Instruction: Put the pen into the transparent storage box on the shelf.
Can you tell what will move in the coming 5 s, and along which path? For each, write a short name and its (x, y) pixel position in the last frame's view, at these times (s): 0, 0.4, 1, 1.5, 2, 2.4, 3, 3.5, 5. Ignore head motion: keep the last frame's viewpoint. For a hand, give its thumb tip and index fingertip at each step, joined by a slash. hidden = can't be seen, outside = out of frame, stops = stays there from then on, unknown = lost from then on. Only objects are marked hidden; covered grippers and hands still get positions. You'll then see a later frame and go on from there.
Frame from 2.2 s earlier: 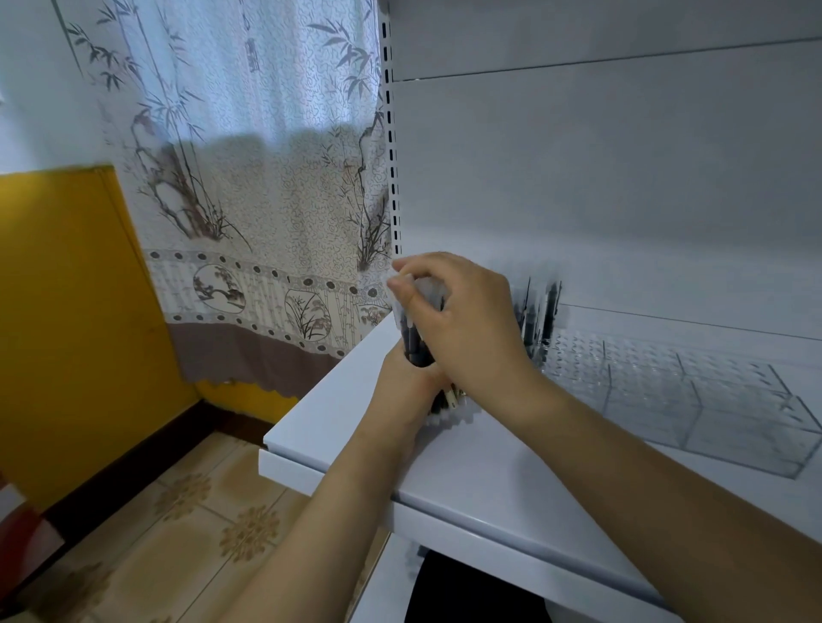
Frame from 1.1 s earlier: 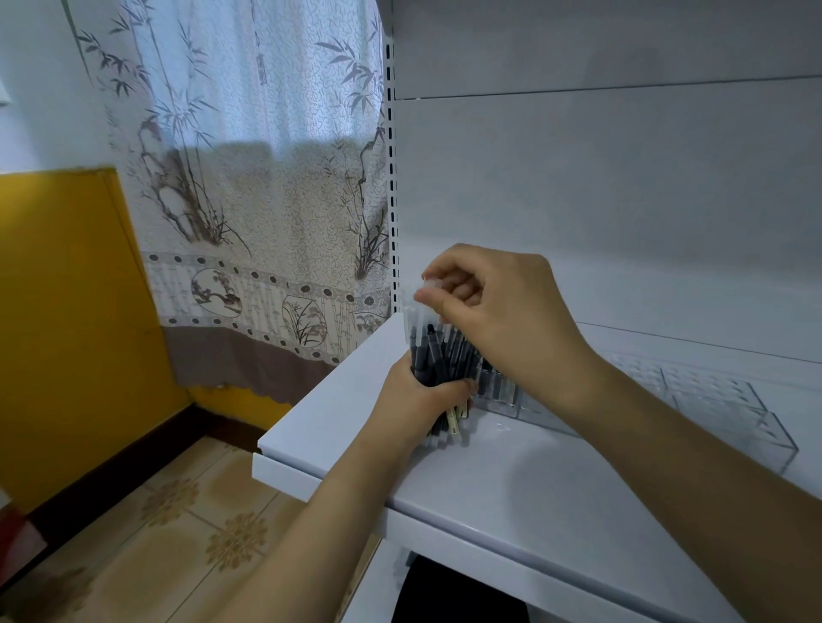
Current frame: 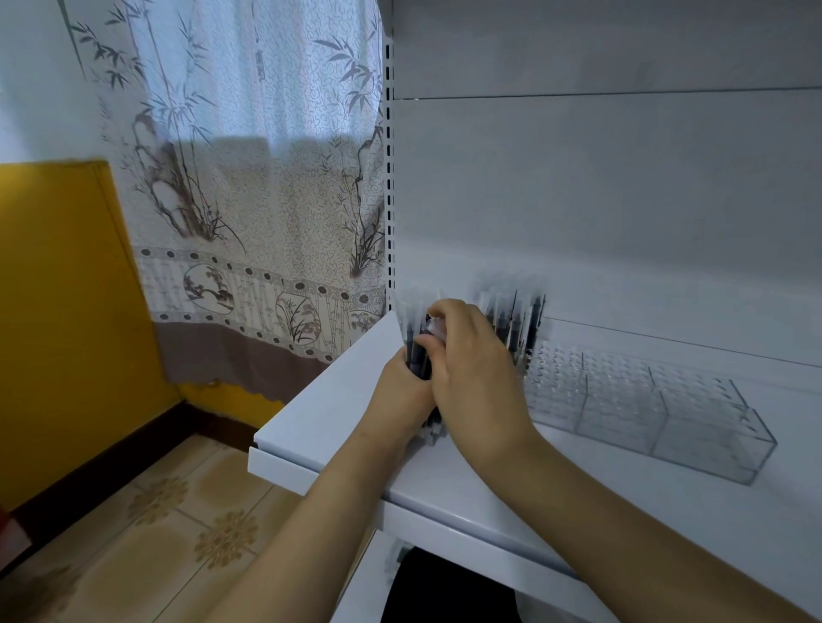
bundle of black pens: (419, 360) (418, 360) (423, 364) (414, 368) (432, 393) (417, 335) (425, 323) (435, 351) (429, 349)
black pen with clear cap: hidden hidden (439, 358) (431, 366) (438, 368) (564, 296) (536, 301) (520, 334) hidden
left hand: (450, 364)/(450, 370) (457, 361)/(461, 355) (467, 358)/(469, 362) (454, 355)/(459, 369) (476, 387)/(466, 392) (457, 343)/(452, 323) (467, 329)/(439, 318) (465, 360)/(456, 345) (462, 359)/(455, 340)
right hand: (425, 331)/(428, 318) (439, 319)/(432, 305) (455, 318)/(444, 306) (458, 320)/(446, 310) (472, 313)/(459, 313) (580, 260)/(571, 257) (548, 267)/(541, 267) (511, 310)/(522, 307) (525, 293)/(539, 278)

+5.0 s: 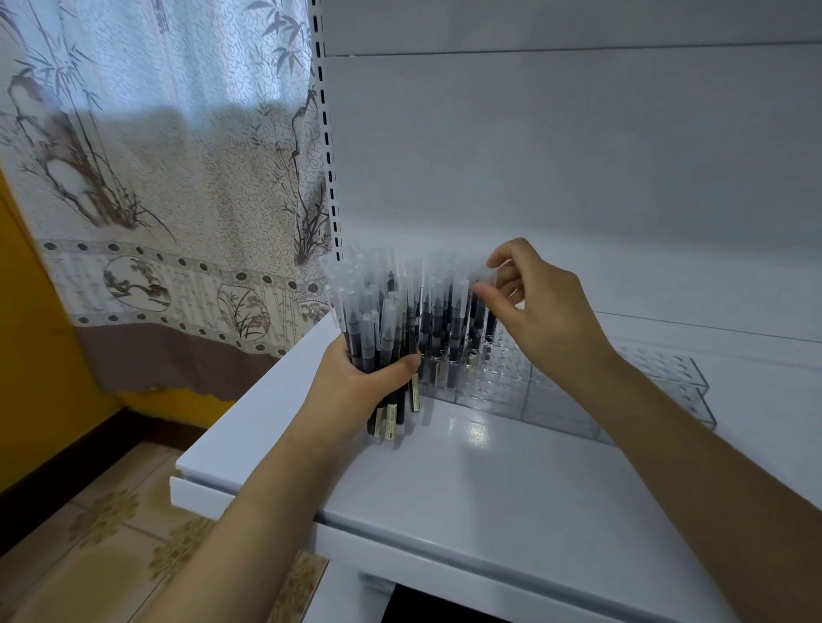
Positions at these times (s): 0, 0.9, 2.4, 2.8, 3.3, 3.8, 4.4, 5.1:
bundle of black pens: (379, 347) (381, 350) (378, 351) (377, 352) (391, 358) stops
black pen with clear cap: hidden hidden hidden hidden (435, 334) (547, 269) (492, 316) hidden
left hand: (416, 356)/(408, 334) (423, 363)/(414, 346) (418, 359)/(413, 352) (422, 364)/(415, 350) (438, 375)/(426, 343) (436, 374)/(433, 352) (438, 376)/(432, 355) (443, 370)/(435, 363)
right hand: (482, 277)/(496, 259) (517, 250)/(520, 257) (503, 267)/(509, 278) (488, 283)/(496, 293) (459, 289)/(471, 310) (564, 233)/(558, 250) (488, 294)/(493, 314) (449, 298)/(458, 319)

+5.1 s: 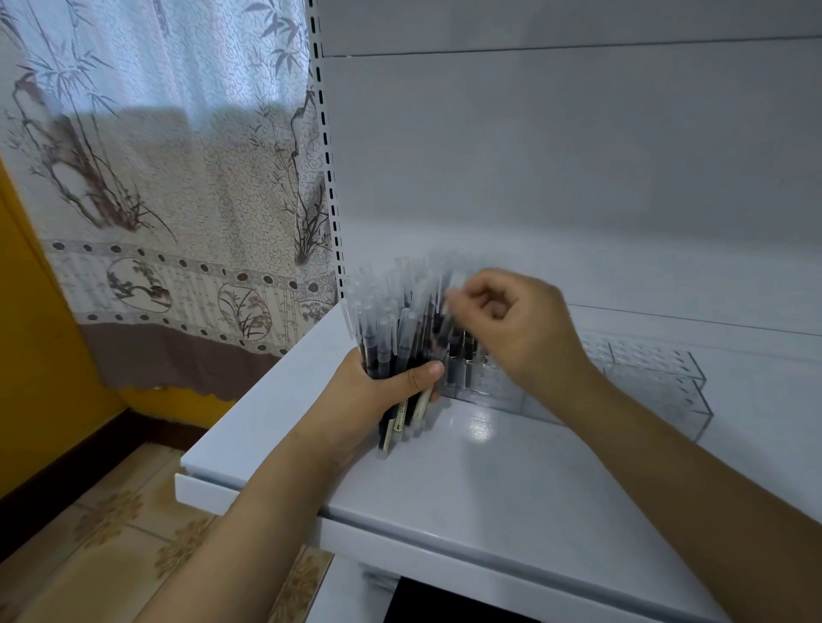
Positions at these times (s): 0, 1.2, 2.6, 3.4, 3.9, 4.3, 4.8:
black pen with clear cap: (442, 342) (491, 324) hidden hidden hidden hidden hidden
black pen with clear cap: hidden hidden hidden (428, 347) (520, 294) (490, 322) (485, 330)
left hand: (442, 365)/(435, 359) (430, 366)/(429, 373) (435, 368)/(429, 357) (445, 379)/(436, 361) (428, 367)/(430, 360) (435, 369)/(434, 350) (432, 371)/(429, 342)
right hand: (447, 294)/(457, 315) (492, 280)/(505, 298) (490, 281)/(501, 290) (423, 305)/(436, 297) (541, 233)/(547, 232) (490, 271)/(501, 270) (494, 258)/(526, 292)

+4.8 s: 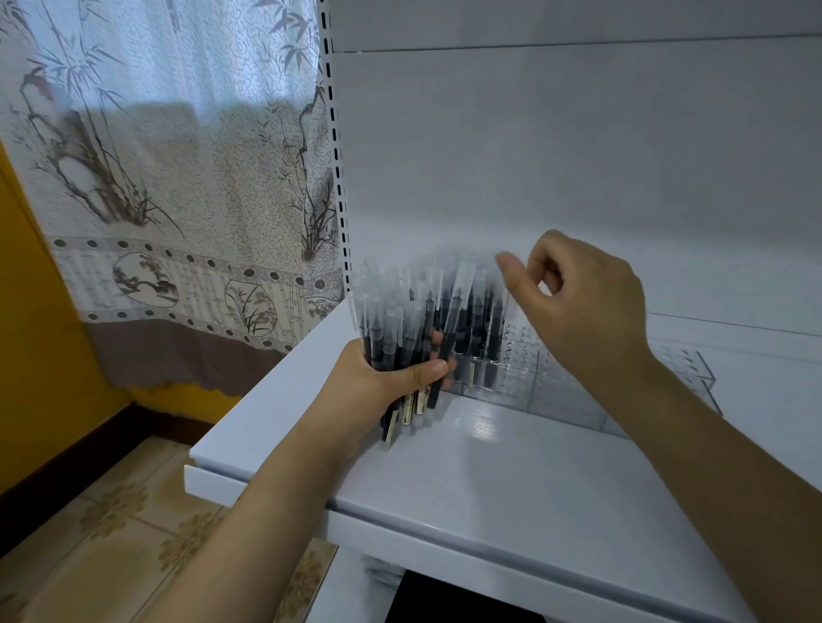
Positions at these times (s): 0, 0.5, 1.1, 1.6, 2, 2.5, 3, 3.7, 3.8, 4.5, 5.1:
bundle of black pens: (399, 352) (432, 353) (421, 361) (423, 362) (419, 364) (418, 365) (419, 366) (413, 363) (411, 363) (419, 363) (412, 365)
black pen with clear cap: (450, 334) (576, 266) (520, 294) (520, 297) (520, 299) hidden hidden hidden hidden hidden hidden
black pen with clear cap: hidden hidden hidden (467, 344) (570, 252) (530, 288) (518, 312) hidden hidden hidden hidden
black pen with clear cap: hidden hidden hidden hidden hidden (468, 346) (474, 349) (538, 296) (556, 280) (516, 315) hidden
left hand: (441, 367)/(437, 338) (475, 371)/(474, 351) (468, 363)/(461, 343) (470, 368)/(469, 350) (463, 366)/(466, 348) (467, 369)/(461, 347) (468, 372)/(463, 351) (460, 361)/(459, 353) (456, 361)/(459, 353) (467, 361)/(458, 352) (464, 358)/(454, 347)
right hand: (504, 254)/(536, 289) (590, 219)/(583, 238) (525, 273)/(529, 288) (465, 296)/(483, 310) (592, 207)/(580, 236) (541, 246)/(540, 263) (514, 281)/(521, 307) (571, 228)/(554, 257) (599, 220)/(573, 244) (518, 268)/(530, 300) (459, 302)/(471, 315)

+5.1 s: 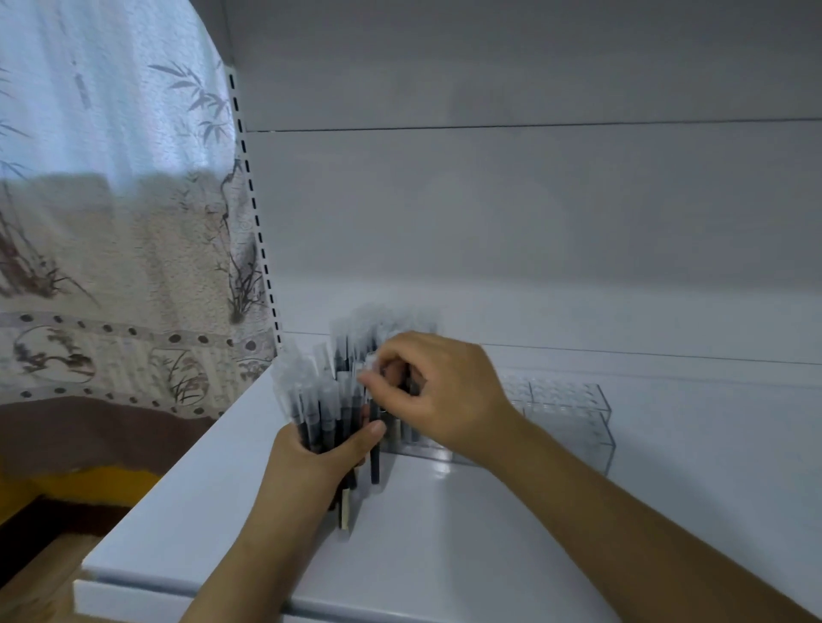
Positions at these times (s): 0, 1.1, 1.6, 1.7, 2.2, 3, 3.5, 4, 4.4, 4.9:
bundle of black pens: (329, 433) (342, 425) (376, 398) (367, 398) (368, 410) (358, 414) (363, 416) (377, 404) (393, 395) (396, 398)
black pen with clear cap: (374, 424) (433, 377) hidden hidden hidden hidden hidden hidden hidden hidden
black pen with clear cap: hidden (385, 414) (430, 391) (461, 351) (438, 386) hidden hidden hidden hidden hidden
black pen with clear cap: hidden hidden hidden hidden hidden (480, 351) (436, 394) hidden hidden hidden
black pen with clear cap: hidden hidden hidden hidden hidden hidden hidden (425, 405) (477, 315) (456, 328)
left hand: (379, 419)/(371, 409) (382, 408)/(387, 413) (421, 378)/(421, 379) (413, 376)/(416, 382) (405, 392)/(411, 407) (400, 393)/(396, 425) (392, 393)/(397, 400) (424, 380)/(422, 369) (432, 380)/(439, 378) (432, 383)/(435, 386)
right hand: (366, 368)/(382, 376) (427, 338)/(436, 353) (435, 328)/(438, 335) (469, 304)/(467, 310) (426, 341)/(434, 353) (510, 299)/(498, 314) (409, 347)/(433, 358) (433, 324)/(437, 349) (487, 277)/(485, 296) (463, 291)/(467, 309)

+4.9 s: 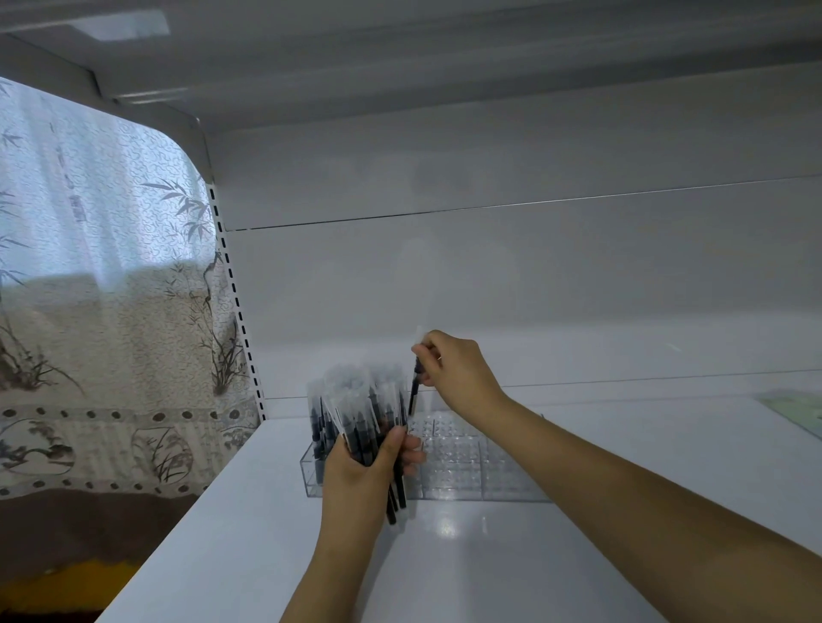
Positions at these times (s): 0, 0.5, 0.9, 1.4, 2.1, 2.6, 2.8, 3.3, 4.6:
bundle of black pens: (366, 444) (365, 444) (361, 436) (350, 445) (354, 459) (353, 465) (344, 462) (362, 463) (354, 463)
black pen with clear cap: (416, 378) (416, 401) (416, 401) (416, 401) hidden hidden hidden hidden hidden
black pen with clear cap: hidden hidden (381, 400) (423, 371) (415, 405) hidden hidden hidden hidden
black pen with clear cap: hidden hidden hidden hidden hidden (418, 377) (418, 385) (414, 419) hidden
left hand: (395, 427)/(399, 430) (398, 426)/(399, 425) (396, 415)/(397, 413) (382, 428)/(387, 423) (386, 441)/(395, 438) (384, 439)/(394, 442) (366, 430)/(382, 451) (382, 443)/(389, 450) (372, 435)/(376, 447)
right hand: (417, 346)/(422, 360) (410, 374)/(417, 385) (401, 361)/(409, 370) (417, 343)/(419, 353) (410, 360)/(430, 388) (417, 339)/(423, 346) (418, 351)/(425, 359) (410, 394)/(424, 409) (418, 348)/(426, 352)

